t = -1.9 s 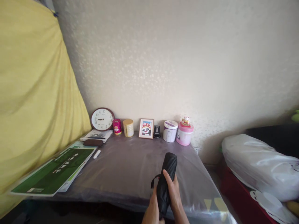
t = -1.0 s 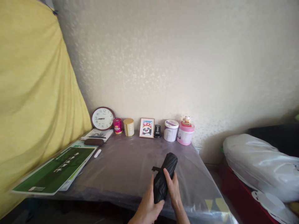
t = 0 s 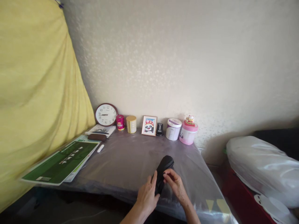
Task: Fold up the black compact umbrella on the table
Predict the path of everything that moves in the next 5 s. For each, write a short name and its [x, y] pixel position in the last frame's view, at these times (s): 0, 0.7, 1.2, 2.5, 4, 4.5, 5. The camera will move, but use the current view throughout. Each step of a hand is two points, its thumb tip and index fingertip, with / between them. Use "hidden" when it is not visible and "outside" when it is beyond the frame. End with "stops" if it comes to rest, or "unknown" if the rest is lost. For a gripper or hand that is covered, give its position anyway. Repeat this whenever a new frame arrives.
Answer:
black compact umbrella: [162, 174] [162, 174] [161, 177] [157, 174] [160, 165] [156, 168] [169, 178]
left hand: [155, 195]/[156, 172] [154, 197]/[159, 178] [151, 207]/[154, 181] [137, 195]/[145, 171] [151, 186]/[147, 184] [154, 191]/[154, 183] [151, 199]/[153, 174]
right hand: [164, 174]/[165, 174] [158, 171]/[158, 171] [162, 166]/[159, 166] [185, 179]/[181, 176] unknown

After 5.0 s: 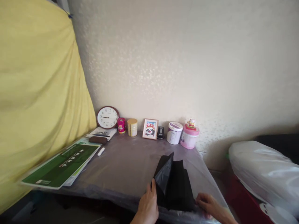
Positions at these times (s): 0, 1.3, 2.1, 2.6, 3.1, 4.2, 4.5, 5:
black compact umbrella: [171, 184] [173, 188] [172, 188] [172, 188] [173, 190] [171, 189] stops
left hand: [152, 206]/[154, 180] [156, 211]/[161, 196] [159, 206]/[165, 188] [157, 205]/[164, 189] [157, 206]/[165, 190] outside/[164, 188] outside/[163, 194] [159, 212]/[158, 193]
right hand: [195, 202]/[199, 207] [163, 166]/[158, 167] [160, 172]/[157, 173] [166, 159]/[164, 162] [166, 165]/[162, 166] [172, 169]/[171, 170] [165, 167]/[164, 167] [160, 170]/[158, 172]

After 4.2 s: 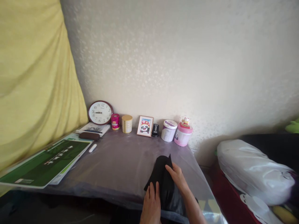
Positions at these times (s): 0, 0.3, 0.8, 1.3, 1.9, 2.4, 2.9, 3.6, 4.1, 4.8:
left hand: outside/[157, 184] [155, 222]/[156, 189] [152, 206]/[151, 188] [157, 211]/[158, 184] [153, 210]/[158, 184] [153, 212]/[158, 185] [153, 216]/[158, 182] [152, 216]/[156, 182] [155, 215]/[155, 183] [150, 209]/[151, 193]
right hand: [166, 165]/[165, 166] [159, 164]/[158, 163] [154, 166]/[152, 168] [153, 174]/[148, 175] [159, 158]/[155, 159] [158, 162]/[154, 165] unknown

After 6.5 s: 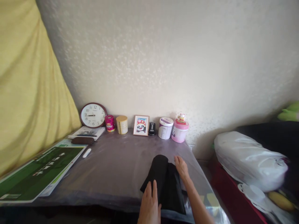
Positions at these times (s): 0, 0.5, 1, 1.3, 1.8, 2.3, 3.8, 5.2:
left hand: [155, 208]/[154, 182] [150, 214]/[153, 182] [149, 213]/[152, 181] [150, 212]/[152, 181] [149, 211]/[151, 179] [149, 211]/[151, 180] [154, 207]/[155, 190] [147, 214]/[154, 180]
right hand: [175, 158]/[172, 159] [179, 168]/[177, 173] [175, 170]/[174, 167] [170, 196]/[167, 189] [183, 176]/[180, 180] [179, 170]/[179, 178] [153, 163]/[152, 166] [163, 160]/[161, 156]

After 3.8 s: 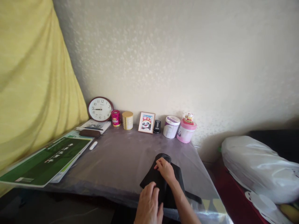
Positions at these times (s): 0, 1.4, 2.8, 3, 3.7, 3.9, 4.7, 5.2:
black compact umbrella: [163, 182] [163, 181] [161, 174] [164, 176] stops
left hand: [157, 206]/[159, 188] [150, 212]/[158, 179] [153, 197]/[147, 172] [149, 200]/[146, 173] [151, 203]/[150, 174] [151, 204]/[150, 174] [149, 204]/[146, 179] [152, 205]/[155, 177]
right hand: [158, 161]/[156, 165] [168, 159]/[165, 156] [166, 183]/[163, 183] [179, 180]/[175, 180] [176, 169]/[177, 168] [174, 167]/[174, 167] [155, 159]/[154, 160] [152, 167]/[148, 168]

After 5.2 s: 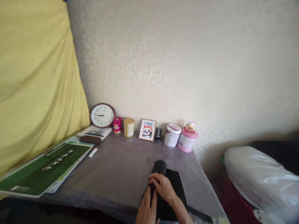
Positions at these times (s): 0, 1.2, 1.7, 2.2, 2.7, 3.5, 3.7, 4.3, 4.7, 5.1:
left hand: [153, 222]/[156, 190] [147, 217]/[154, 189] [149, 222]/[154, 189] [149, 218]/[153, 189] [151, 221]/[151, 194] [153, 216]/[155, 189] [154, 216]/[154, 189] [156, 218]/[154, 188] outside/[153, 189] outside/[152, 189]
right hand: [153, 178]/[149, 179] [181, 180]/[179, 181] [176, 182]/[176, 180] [163, 168]/[161, 169] [155, 170]/[154, 171] [153, 175]/[149, 178] [155, 166]/[151, 170] [181, 180]/[178, 182] [173, 184]/[173, 182] [160, 172]/[159, 169]

